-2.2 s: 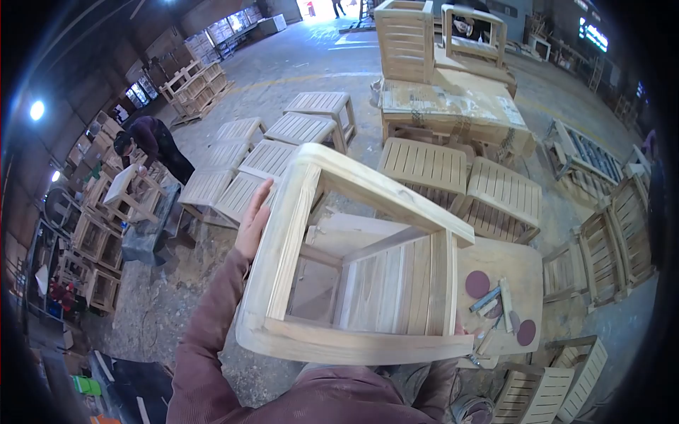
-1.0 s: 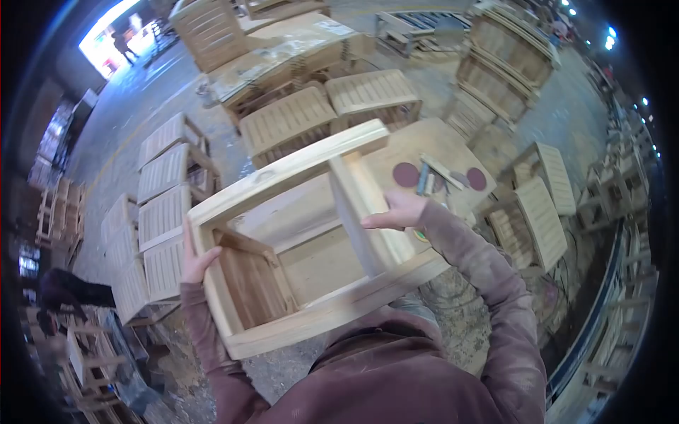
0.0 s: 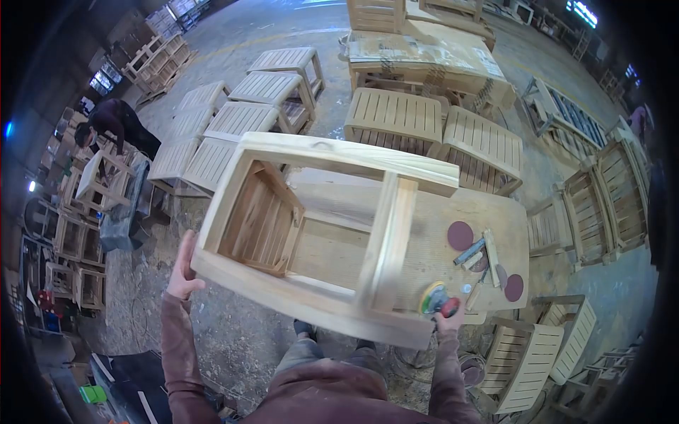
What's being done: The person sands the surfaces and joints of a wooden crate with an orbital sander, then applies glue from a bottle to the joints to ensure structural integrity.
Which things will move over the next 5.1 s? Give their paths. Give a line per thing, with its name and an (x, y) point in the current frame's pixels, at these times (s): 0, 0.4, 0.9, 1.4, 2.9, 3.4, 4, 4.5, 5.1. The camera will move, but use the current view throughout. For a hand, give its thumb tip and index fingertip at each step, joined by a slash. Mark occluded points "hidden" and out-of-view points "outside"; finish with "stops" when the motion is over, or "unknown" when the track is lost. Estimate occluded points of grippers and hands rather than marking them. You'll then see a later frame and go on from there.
wooden crate frame: (324, 233) (305, 234) (311, 233) (315, 232) (322, 225) (333, 224) stops
red orbital sander with green and yellow pad: (439, 303) (393, 341) (157, 262) (160, 261) (164, 271) (376, 369) outside (424, 423) (486, 372)
small white glue bottle: (467, 288) (467, 288) (467, 288) (467, 288) (467, 288) (467, 288) (471, 293) (468, 301) (290, 330)
left hand: (207, 283)/(184, 231) (229, 269)/(218, 245) (222, 267)/(210, 246) (224, 271)/(216, 256) (225, 263)/(211, 240) (278, 306)/(266, 299) (466, 303)/(466, 287) (465, 305)/(465, 294) (300, 340)/(301, 323)
right hand: (439, 315)/(457, 297) (396, 356)/(425, 317) (152, 256)/(154, 237) (152, 253)/(154, 240) (164, 268)/(165, 247) (372, 377)/(395, 359) outside (424, 423)/outside (469, 385)/(513, 377)

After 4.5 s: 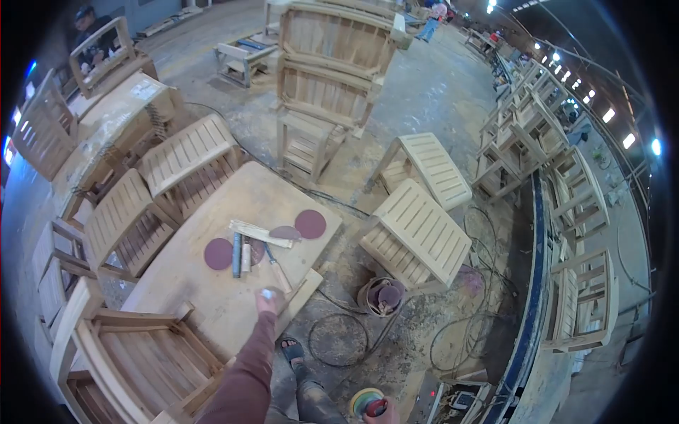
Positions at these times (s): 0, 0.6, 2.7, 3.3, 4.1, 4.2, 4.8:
red orbital sander with green and yellow pad: (369, 406) outside hidden hidden hidden hidden hidden
left hand: (274, 296)/(264, 290) outside unknown
right hand: (366, 408)/(382, 395) outside unknown

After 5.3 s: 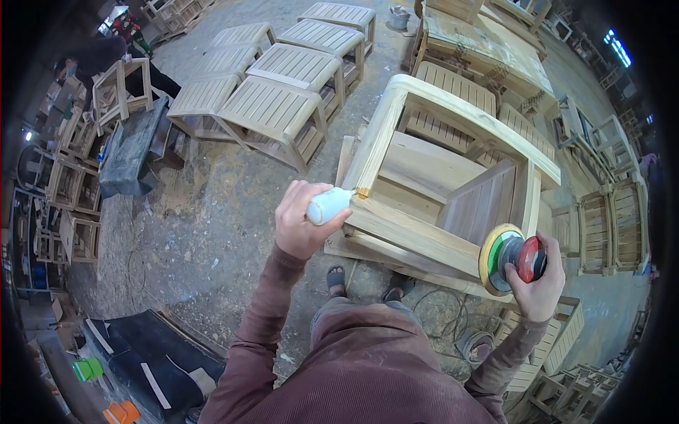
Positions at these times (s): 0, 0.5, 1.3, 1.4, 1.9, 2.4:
red orbital sander with green and yellow pad: (512, 260) (416, 196) (316, 180) (325, 165) (316, 171) (334, 151)
small white glue bottle: (329, 205) (308, 230) (373, 255) (374, 254) (365, 260) (359, 267)
left hand: (344, 211)/(329, 187) (321, 239)/(313, 218) (383, 262)/(376, 245) (384, 261)/(376, 244) (376, 264)/(374, 248) (377, 266)/(369, 263)
right hand: (515, 268)/(541, 234) (428, 205)/(434, 152) (307, 165)/(295, 141) (314, 157)/(304, 133) (313, 161)/(309, 134) (332, 146)/(337, 119)

